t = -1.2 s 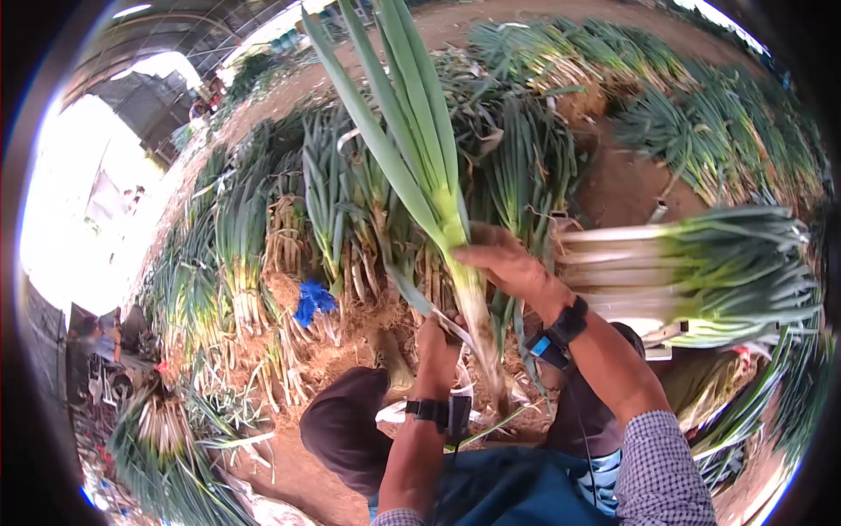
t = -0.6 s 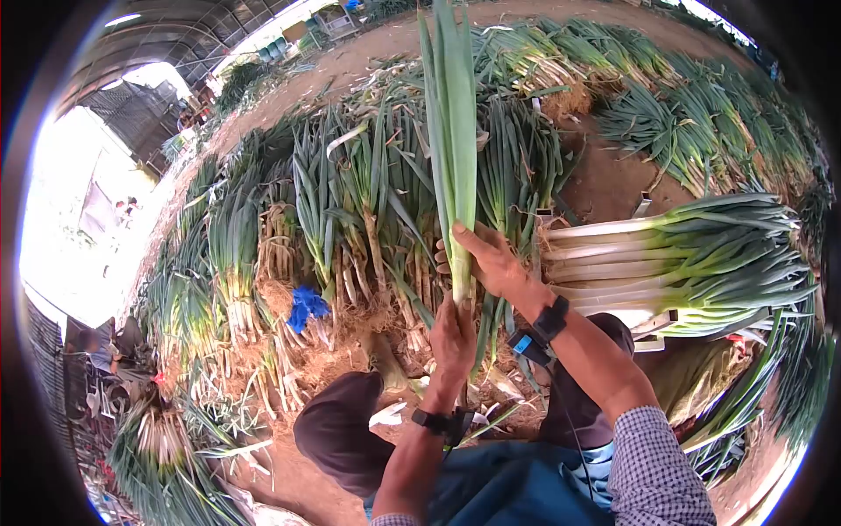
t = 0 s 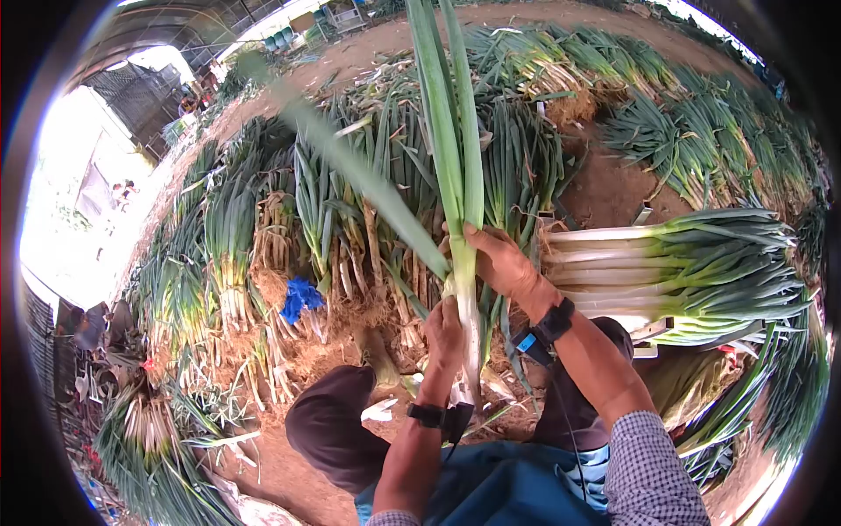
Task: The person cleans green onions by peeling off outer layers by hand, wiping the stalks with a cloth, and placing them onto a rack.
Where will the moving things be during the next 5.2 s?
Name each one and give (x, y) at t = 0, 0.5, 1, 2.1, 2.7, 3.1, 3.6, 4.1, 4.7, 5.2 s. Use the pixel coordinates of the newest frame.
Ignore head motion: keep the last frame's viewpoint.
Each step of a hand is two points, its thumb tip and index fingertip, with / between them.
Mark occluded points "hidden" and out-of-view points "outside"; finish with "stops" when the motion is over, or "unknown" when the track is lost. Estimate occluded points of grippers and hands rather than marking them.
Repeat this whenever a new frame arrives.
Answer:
long green onion: (463, 243) (496, 219) (570, 186) (520, 196) (480, 219) (467, 228) (489, 236) (491, 238) (496, 253) (506, 266)
left hand: (447, 298)/(459, 308) (426, 294)/(437, 295) (415, 349)/(416, 357) (469, 337)/(476, 346) (463, 312)/(463, 309) (444, 312)/(453, 323) (466, 316)/(481, 320) (466, 316)/(476, 322) (475, 322)/(491, 332) (489, 319)/(488, 312)
right hand: (470, 225)/(448, 231) (519, 182)/(483, 197) (597, 164)/(566, 166) (541, 175)/(517, 181) (477, 221)/(475, 219) (474, 233)/(459, 230) (502, 197)/(483, 212) (511, 192)/(488, 201) (496, 203)/(467, 224) (548, 193)/(498, 201)

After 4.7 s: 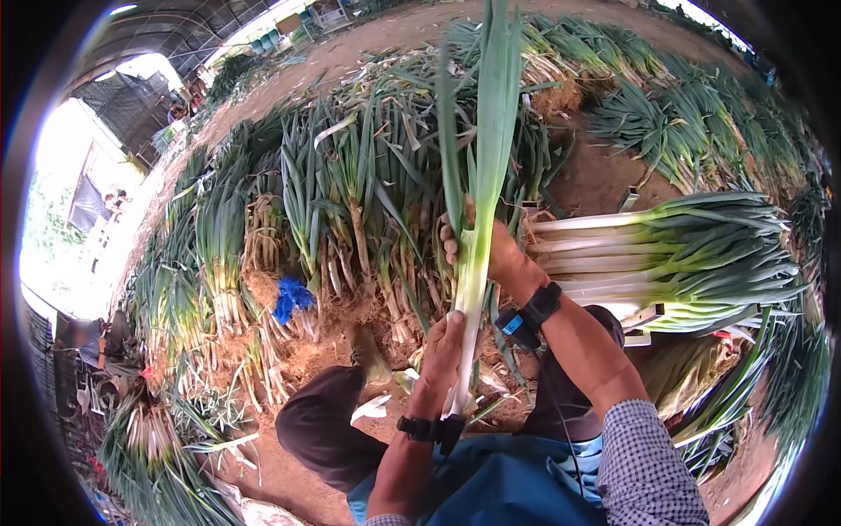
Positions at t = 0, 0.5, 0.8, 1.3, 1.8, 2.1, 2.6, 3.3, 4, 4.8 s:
long green onion: (476, 243) (485, 256) (492, 240) (480, 238) (502, 237) (509, 203) (537, 200) (578, 178) (523, 188) (517, 194)
blue cloth: (292, 299) (292, 299) (292, 299) (292, 299) (292, 299) (292, 299) (292, 299) (292, 299) (293, 291) (295, 252)
outer onion leaves with pale sheath: hidden hidden hidden hidden (399, 310) (428, 320) (441, 335) (401, 381) (426, 342) (426, 342)
left hand: (457, 313)/(474, 323) (471, 310)/(470, 303) (475, 306)/(479, 302) (458, 300)/(467, 298) (422, 324)/(398, 312) (479, 338)/(475, 335) (463, 342)/(477, 351) (426, 408)/(423, 408) (286, 300)/(277, 294) (292, 258)/(291, 248)
right hand: (473, 193)/(445, 216) (526, 181)/(475, 192) (517, 180)/(483, 182) (485, 205)/(467, 190) (488, 209)/(489, 207) (495, 182)/(488, 172) (529, 157)/(529, 165) (592, 146)/(581, 154) (527, 160)/(525, 161) (506, 179)/(509, 172)

